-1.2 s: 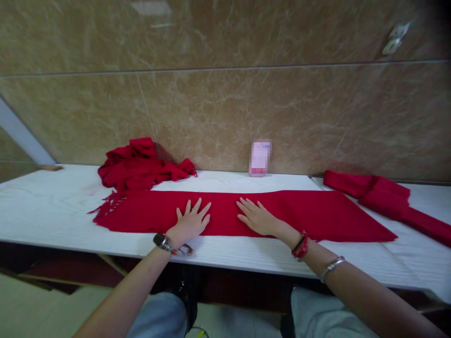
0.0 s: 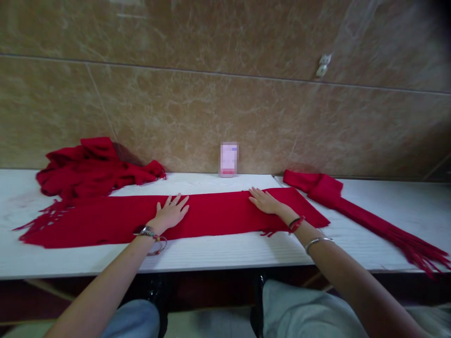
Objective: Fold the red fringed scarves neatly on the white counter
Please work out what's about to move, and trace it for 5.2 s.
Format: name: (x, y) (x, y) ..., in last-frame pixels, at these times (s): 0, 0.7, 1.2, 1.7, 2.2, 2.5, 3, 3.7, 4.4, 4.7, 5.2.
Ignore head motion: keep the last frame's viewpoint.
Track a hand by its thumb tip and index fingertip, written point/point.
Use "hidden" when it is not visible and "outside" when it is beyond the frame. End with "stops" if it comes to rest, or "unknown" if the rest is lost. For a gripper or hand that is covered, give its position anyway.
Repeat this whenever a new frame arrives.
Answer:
red fringed scarf: (204, 214) (210, 214) (215, 212) (208, 213) (205, 216) (208, 217) (210, 215) (209, 217) (205, 219) stops
left hand: (187, 206)/(188, 197) (201, 205)/(200, 195) (208, 209)/(206, 198) (183, 213)/(178, 203) (101, 229)/(103, 218) (89, 219)/(81, 209) (71, 221)/(74, 216) (24, 231)/(30, 228) (90, 252)/(104, 235) (81, 242)/(109, 234) (109, 243)/(128, 237)
right hand: (252, 201)/(248, 193) (254, 201)/(249, 192) (288, 193)/(285, 189) (188, 216)/(189, 203) (188, 218)/(189, 206) (187, 218)/(187, 207) (187, 220)/(185, 210) (189, 223)/(187, 212) (153, 249)/(144, 239) (157, 243)/(139, 239) (167, 235)/(144, 232)

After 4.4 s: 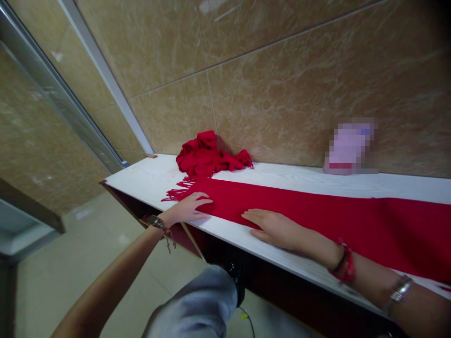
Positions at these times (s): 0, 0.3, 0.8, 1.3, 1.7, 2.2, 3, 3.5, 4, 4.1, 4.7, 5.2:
left hand: (206, 212)/(213, 203) (202, 204)/(215, 203) (218, 210)/(229, 210) (234, 211)/(237, 214) (223, 209)/(229, 213) (197, 206)/(204, 205) (172, 198)/(178, 194) (161, 193)/(165, 186) (176, 204)/(186, 201) (171, 204)/(182, 200) (175, 204)/(188, 195) (177, 200)/(186, 194)
right hand: (253, 229)/(242, 216) (255, 224)/(238, 215) (264, 220)/(243, 210) (258, 219)/(256, 222) (254, 224)/(251, 225) (252, 223)/(249, 224) (219, 215)/(217, 216) (220, 215)/(217, 216) (219, 214)/(216, 215) (219, 214)/(216, 215) (213, 207)/(211, 208) (211, 209)/(210, 210)

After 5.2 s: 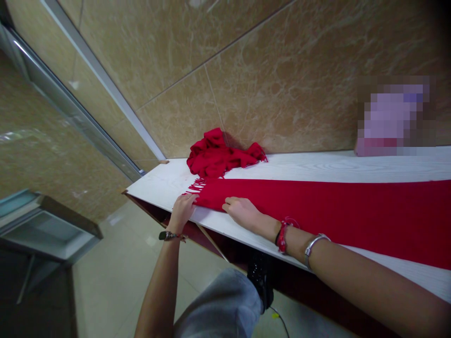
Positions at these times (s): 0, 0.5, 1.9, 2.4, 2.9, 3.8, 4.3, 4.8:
left hand: (192, 204)/(200, 197) (187, 204)/(195, 198) (208, 205)/(209, 202) unknown
right hand: (227, 210)/(226, 212) (224, 219)/(215, 216) (223, 223)/(216, 217) (223, 221)/(218, 210) (228, 215)/(228, 202) (228, 215)/(228, 202) (229, 216)/(228, 202) (217, 207)/(217, 198)

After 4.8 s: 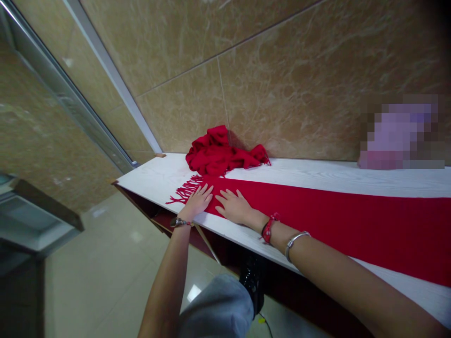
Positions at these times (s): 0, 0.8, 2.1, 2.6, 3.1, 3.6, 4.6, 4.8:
red fringed scarf: (342, 225) (341, 224) (341, 224) (342, 224) (340, 224) (335, 222) (324, 222) (323, 223)
left hand: (210, 197)/(214, 191) (194, 203)/(203, 199) (191, 204)/(199, 205) (187, 206)/(197, 207) (201, 205)/(202, 202) (195, 206)/(203, 205) (205, 207)/(195, 200) (205, 207)/(195, 200)
right hand: (217, 207)/(217, 197) (225, 201)/(213, 192) (219, 210)/(218, 212) (219, 215)/(209, 215) (221, 211)/(213, 214) (216, 203)/(207, 205) (212, 195)/(206, 191) (206, 199)/(197, 196)

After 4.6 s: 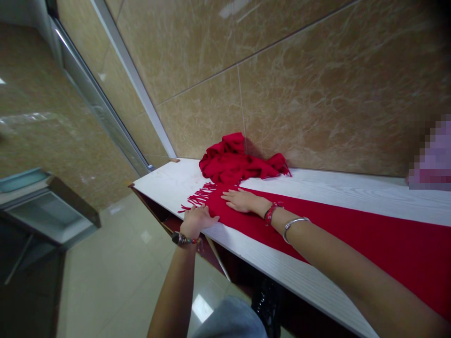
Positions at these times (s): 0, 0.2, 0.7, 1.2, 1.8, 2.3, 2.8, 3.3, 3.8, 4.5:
red fringed scarf: (366, 252) (365, 253) (362, 249) (385, 252) (380, 244) (386, 246) (396, 246) (424, 252) (432, 256) (417, 256)
left hand: (219, 218)/(208, 209) (218, 218)/(207, 210) (220, 218)/(209, 214) (228, 205)/(222, 197) (256, 201)/(253, 191) (278, 197)/(269, 187) (300, 202)/(288, 189) (407, 237)/(381, 209) (334, 218)/(326, 201) (308, 227)/(307, 209)
right hand: (227, 206)/(219, 200) (220, 209)/(211, 206) (219, 201)/(216, 194) (235, 216)/(232, 203) (269, 209)/(269, 196) (342, 214)/(341, 197) outside outside (440, 324)/(390, 270) (399, 327)/(350, 271)

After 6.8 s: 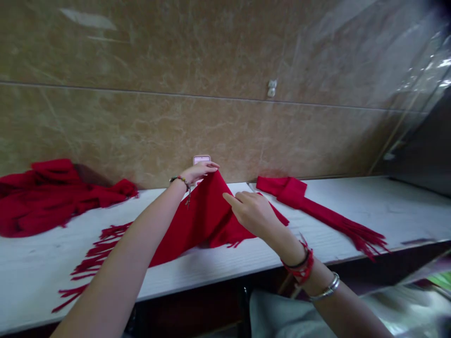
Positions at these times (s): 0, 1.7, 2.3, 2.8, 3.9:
red fringed scarf: (208, 211) (226, 217) (216, 220) stops
left hand: (219, 172)/(220, 169) (258, 204)/(255, 193) (256, 220)/(243, 206) (244, 213)/(234, 202) (214, 236)/(227, 221)
right hand: (235, 202)/(225, 200) (286, 213)/(276, 200) (266, 212)/(260, 207) (250, 205)/(244, 201) (274, 223)/(261, 219)

